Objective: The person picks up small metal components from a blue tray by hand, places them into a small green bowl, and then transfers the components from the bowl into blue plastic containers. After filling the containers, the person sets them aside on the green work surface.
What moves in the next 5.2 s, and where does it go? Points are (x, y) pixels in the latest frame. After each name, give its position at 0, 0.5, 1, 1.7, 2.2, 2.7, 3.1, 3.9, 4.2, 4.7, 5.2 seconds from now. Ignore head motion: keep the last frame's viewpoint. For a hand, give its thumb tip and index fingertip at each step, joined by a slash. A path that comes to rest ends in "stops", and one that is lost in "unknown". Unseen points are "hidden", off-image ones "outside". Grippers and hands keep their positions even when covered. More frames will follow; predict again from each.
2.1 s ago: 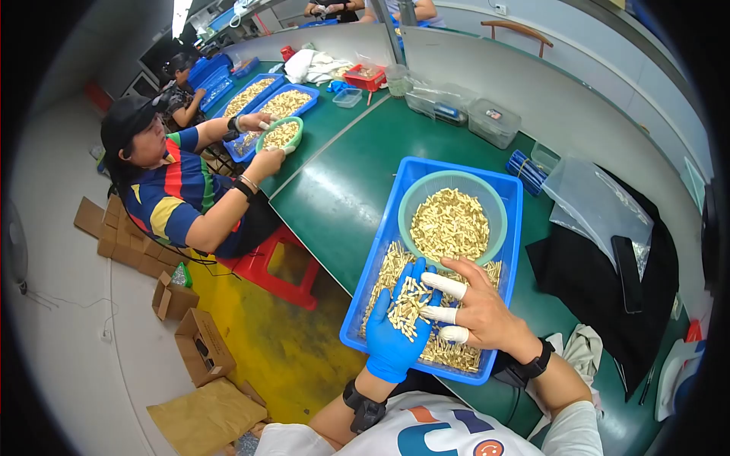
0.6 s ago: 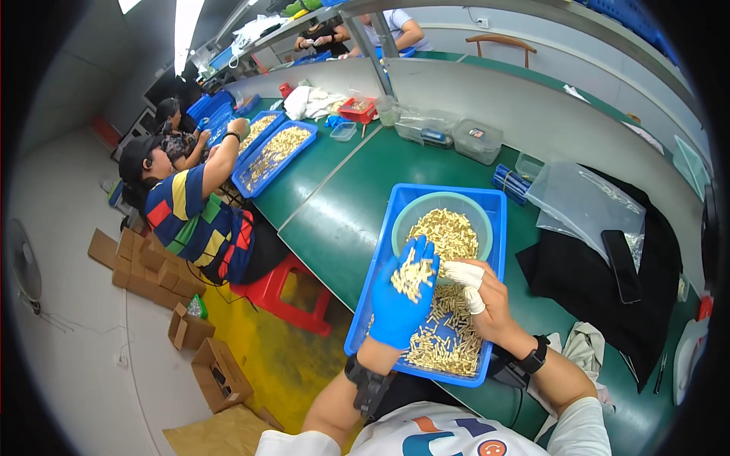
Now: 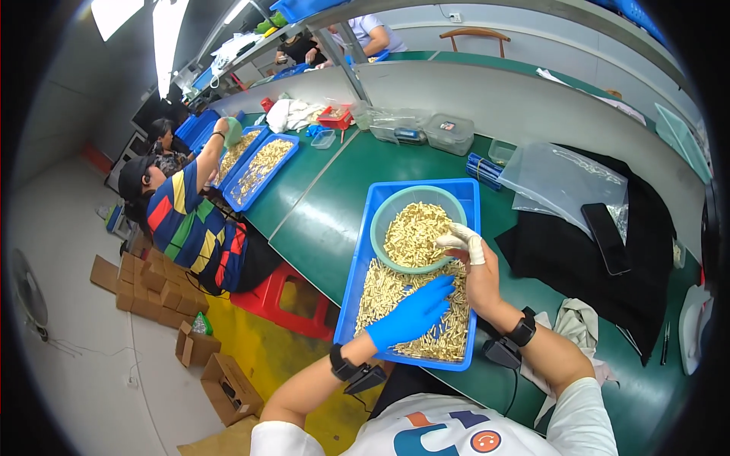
handful of brass pins: hidden hidden hidden (403, 310) (392, 317) (386, 318) (385, 314) (388, 316) (387, 318) (389, 318) (386, 313)
left hand: (441, 301)/(448, 284) (466, 307)/(465, 296) (457, 353)/(452, 345) (390, 295)/(403, 283) (379, 297)/(400, 274) (373, 299)/(393, 275) (366, 298)/(388, 273) (374, 298)/(400, 278) (373, 300)/(399, 278) (369, 301)/(388, 281) (364, 297)/(383, 275)
right hand: (468, 240)/(446, 230) (460, 246)/(442, 237) (453, 246)/(437, 242) (424, 299)/(412, 289) (401, 345)/(388, 311) (401, 340)/(393, 301) (405, 337)/(401, 309) (401, 352)/(386, 325) (404, 343)/(393, 318) (420, 305)/(413, 285) (436, 267)/(433, 263)

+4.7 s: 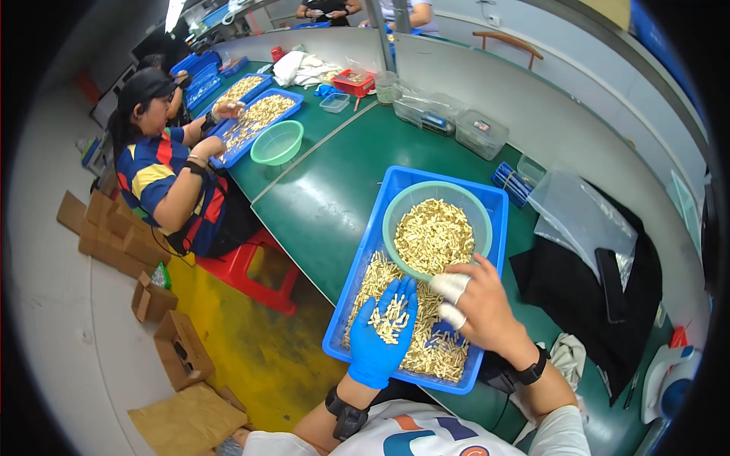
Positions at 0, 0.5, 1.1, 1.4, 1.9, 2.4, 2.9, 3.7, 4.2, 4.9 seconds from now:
left hand: (370, 298)/(394, 278) (367, 293)/(391, 271) (365, 295)/(396, 272) (372, 298)/(403, 278) (370, 300)/(400, 278) (366, 294)/(392, 271) (422, 229)/(432, 218) (454, 364)/(447, 349) (446, 333)/(440, 327) (379, 300)/(404, 286)
right hand: (434, 316)/(430, 292) (451, 273)/(448, 267) (423, 341)/(407, 311) (409, 347)/(394, 315) (406, 353)/(387, 319) (426, 319)/(413, 292) (480, 275)/(471, 247) (445, 296)/(439, 278) (434, 303)/(426, 284) (407, 338)/(398, 309)

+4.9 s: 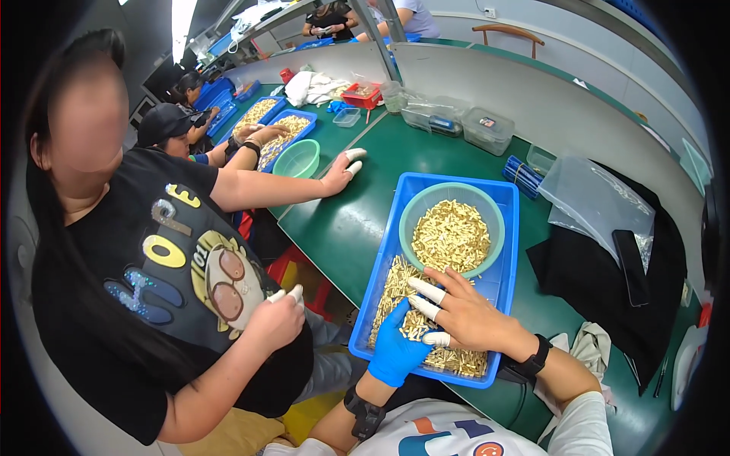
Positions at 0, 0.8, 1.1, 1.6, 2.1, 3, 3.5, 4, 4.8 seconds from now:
handful of brass pins: (415, 325) (409, 319) (411, 320) (411, 318) (412, 320) (410, 321) (410, 311) hidden hidden
left hand: (401, 301)/(424, 286) (393, 300)/(414, 283) (391, 301)/(413, 284) (388, 301)/(413, 281) (392, 301)/(418, 280) (391, 300)/(419, 281) (396, 289)/(419, 273) (424, 259)/(434, 250) (465, 352)/(463, 333)
right hand: (428, 335)/(418, 308) (430, 338)/(417, 311) (430, 327)/(416, 298) (432, 338)/(414, 307) (429, 338)/(414, 309) (430, 339)/(413, 314) (436, 323)/(426, 300) (443, 322)/(441, 304) (432, 323)/(431, 307)

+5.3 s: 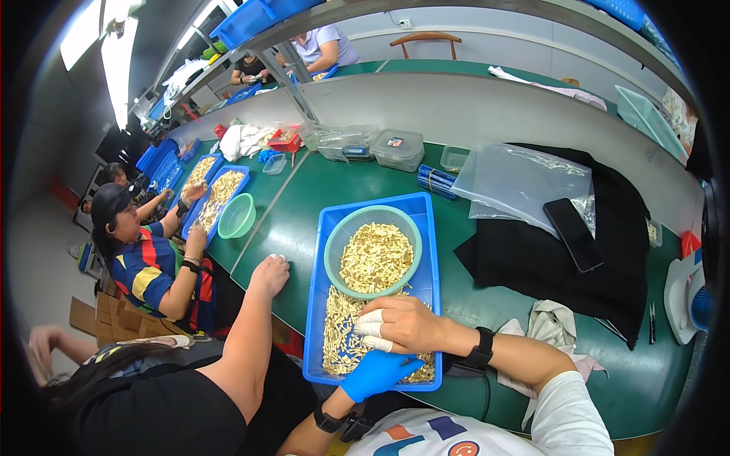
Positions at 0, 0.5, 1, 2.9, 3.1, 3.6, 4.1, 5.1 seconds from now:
bundle of blue plastic containers: (437, 181) (437, 181) (437, 181) (430, 170) (416, 177) (370, 198) (330, 243) (250, 269)
handful of brass pins: hidden (363, 352) (371, 358) (368, 344) (369, 344) (369, 344) (368, 345) (376, 344)
left hand: (417, 368)/(415, 353) (358, 330)/(365, 333) (360, 327)/(372, 321) (360, 322)/(378, 323) (361, 323)/(378, 324) unknown
right hand: (367, 341)/(362, 329) (367, 338)/(363, 323) (367, 355)/(360, 340) (442, 183)/(450, 163) (432, 189)/(436, 165) (398, 208)/(400, 180) (351, 249)/(352, 220) (384, 371)/(363, 336)

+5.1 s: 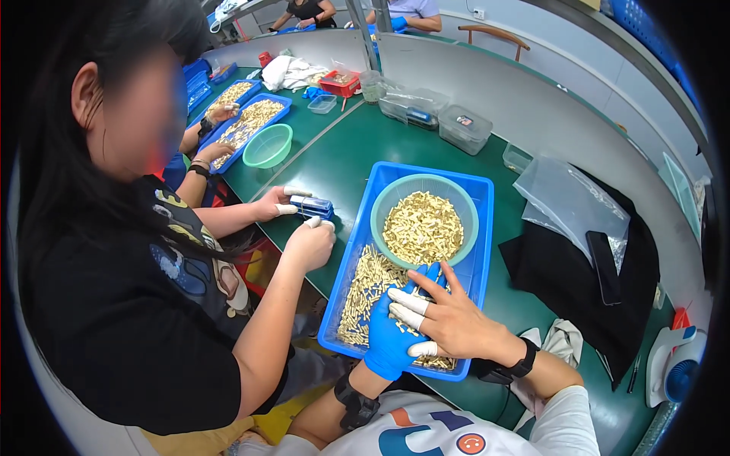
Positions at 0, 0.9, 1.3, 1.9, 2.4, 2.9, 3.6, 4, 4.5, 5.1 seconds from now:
handful of brass pins: (405, 319) (408, 316) (405, 310) (410, 310) (404, 286) hidden hidden hidden hidden hidden
left hand: (392, 290)/(424, 271) (386, 291)/(418, 270) (388, 287)/(418, 267) (388, 287)/(421, 266) (384, 262)/(412, 245) (402, 304)/(395, 291) (456, 351)/(448, 336) (439, 313)/(443, 308) (400, 291)/(422, 283) (383, 287)/(411, 271)
right hand: (411, 351)/(398, 308) (426, 329)/(415, 297) unknown

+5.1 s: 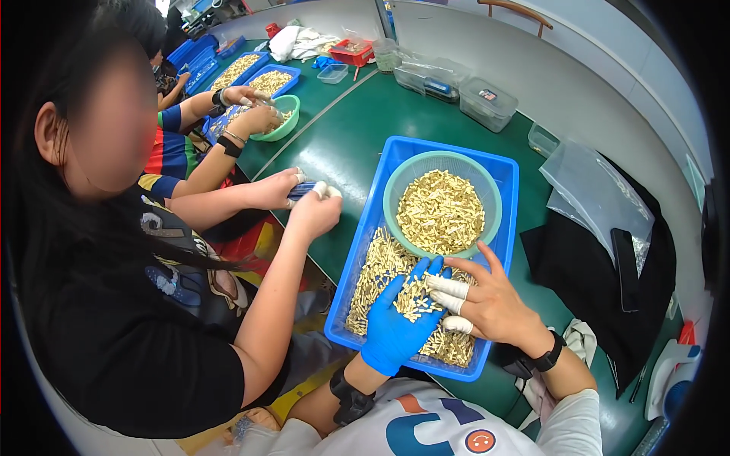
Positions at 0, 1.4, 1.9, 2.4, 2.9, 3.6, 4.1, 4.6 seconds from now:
right hand: (447, 324)/(436, 297) (442, 332)/(432, 304) (446, 325)/(437, 298) (434, 340)/(421, 307) (446, 316)/(441, 281) (451, 328)/(442, 294) (435, 341)/(421, 304) (434, 341)/(421, 301)

